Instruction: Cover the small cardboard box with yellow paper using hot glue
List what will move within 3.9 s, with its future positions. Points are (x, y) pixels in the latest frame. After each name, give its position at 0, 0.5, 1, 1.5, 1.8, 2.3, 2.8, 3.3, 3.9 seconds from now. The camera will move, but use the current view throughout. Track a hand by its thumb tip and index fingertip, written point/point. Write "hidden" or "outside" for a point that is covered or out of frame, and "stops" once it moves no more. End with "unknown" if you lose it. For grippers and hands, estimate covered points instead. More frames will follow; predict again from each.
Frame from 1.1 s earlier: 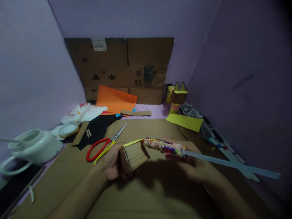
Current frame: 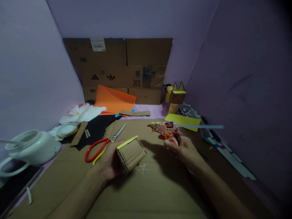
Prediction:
small cardboard box with yellow paper: (131, 154) (136, 158) (145, 162) (147, 157) (153, 150) (148, 152) (144, 161) (147, 162) (146, 163)
floral hot glue gun: (166, 130) (159, 136) stops
left hand: (131, 142)/(137, 145) (132, 143)/(139, 145) (138, 145)/(143, 138) (133, 143)/(130, 141) (128, 141)/(125, 140) (126, 145)/(127, 141) (126, 144)/(128, 142) (127, 145)/(130, 143) (127, 146)/(131, 144)
right hand: (162, 141)/(160, 137) (162, 138)/(163, 138) (149, 174)/(140, 147) (143, 164)/(144, 147) (157, 157)/(155, 132) (153, 155)/(146, 137) (151, 170)/(143, 151) (151, 168)/(145, 154) (151, 167)/(145, 156)

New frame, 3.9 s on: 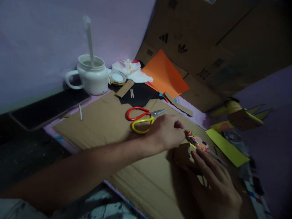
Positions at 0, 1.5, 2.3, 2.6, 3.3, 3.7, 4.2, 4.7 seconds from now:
small cardboard box with yellow paper: (186, 158) (212, 157) (205, 158) (207, 160) (202, 149) (214, 150) (202, 146) (204, 146)
left hand: (179, 132)/(183, 132) (191, 164)/(203, 135) (182, 156)/(206, 144) (197, 167)/(205, 148) (208, 165)/(198, 140) (221, 165)/(216, 141) (208, 155)/(195, 131) (211, 153)/(199, 135)
right hand: (187, 164)/(191, 153) (207, 166)/(222, 149) (193, 164)/(210, 148) (195, 168)/(210, 150) (201, 159)/(220, 144) (237, 167)/(229, 139) (198, 158)/(215, 137) (194, 161)/(221, 138)

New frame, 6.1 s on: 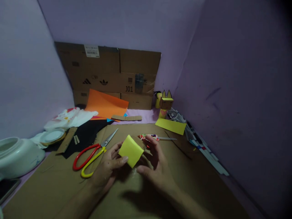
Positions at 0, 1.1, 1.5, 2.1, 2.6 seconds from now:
small cardboard box with yellow paper: (133, 151) (135, 159) (146, 151) (150, 146) (154, 142)
red and yellow scissors: (102, 146) (102, 146) (102, 146) (102, 147) (122, 154)
left hand: (131, 158)/(129, 142) (134, 160)/(132, 146) (121, 149)/(118, 136) (100, 153)/(102, 144) (118, 163)/(126, 142)

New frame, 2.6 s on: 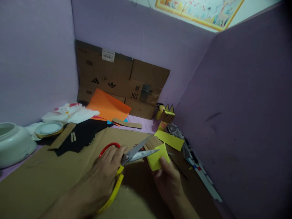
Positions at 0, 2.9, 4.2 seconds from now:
small cardboard box with yellow paper: (156, 154) (146, 158) (139, 168)
red and yellow scissors: (122, 161) (105, 149) (99, 149)
left hand: (116, 170)/(127, 149) (105, 154)/(105, 151) (125, 179)/(131, 152)
right hand: (161, 157)/(157, 143) (151, 157)/(144, 149) (132, 180)/(142, 155)

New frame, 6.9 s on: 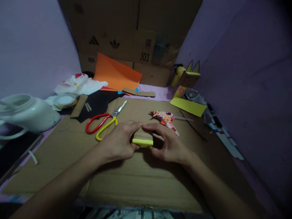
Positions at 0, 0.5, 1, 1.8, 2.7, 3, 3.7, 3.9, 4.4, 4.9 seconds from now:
small cardboard box with yellow paper: (143, 137) (127, 141) (99, 94) (126, 114) (149, 135) (142, 133) (156, 124) (146, 123) (149, 125) (148, 125)
left hand: (139, 145)/(150, 129) (123, 148)/(133, 126) (102, 97)/(102, 92) (128, 114)/(129, 105) (140, 120)/(146, 123) (137, 116)/(141, 116) (154, 130)/(144, 112) (139, 113)/(139, 109) (143, 117)/(142, 109) (146, 117)/(140, 108)
right hand: (152, 146)/(143, 128) (153, 150)/(149, 124) (135, 158)/(141, 131) unknown

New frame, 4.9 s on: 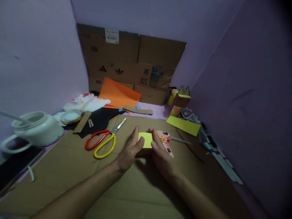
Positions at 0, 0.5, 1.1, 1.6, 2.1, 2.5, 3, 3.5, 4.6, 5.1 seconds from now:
small cardboard box with yellow paper: (145, 143) (144, 143) (144, 145) (146, 146) (147, 146) (148, 142) (148, 146) (154, 142) (149, 146) (146, 144)
left hand: (143, 136)/(138, 126) (142, 143)/(139, 128) (144, 148)/(141, 131) (146, 154)/(144, 132) (148, 155)/(143, 131) (144, 155)/(138, 124) (132, 154)/(142, 139) (151, 160)/(145, 131) (143, 158)/(145, 134) (141, 151)/(140, 131)
right hand: (152, 141)/(150, 129) (150, 148)/(148, 131) (149, 151)/(149, 132) (152, 151)/(150, 134) (155, 146)/(151, 133) (152, 154)/(156, 131) (158, 155)/(159, 156) (159, 150)/(162, 143) (152, 150)/(153, 135) (150, 159)/(151, 131)

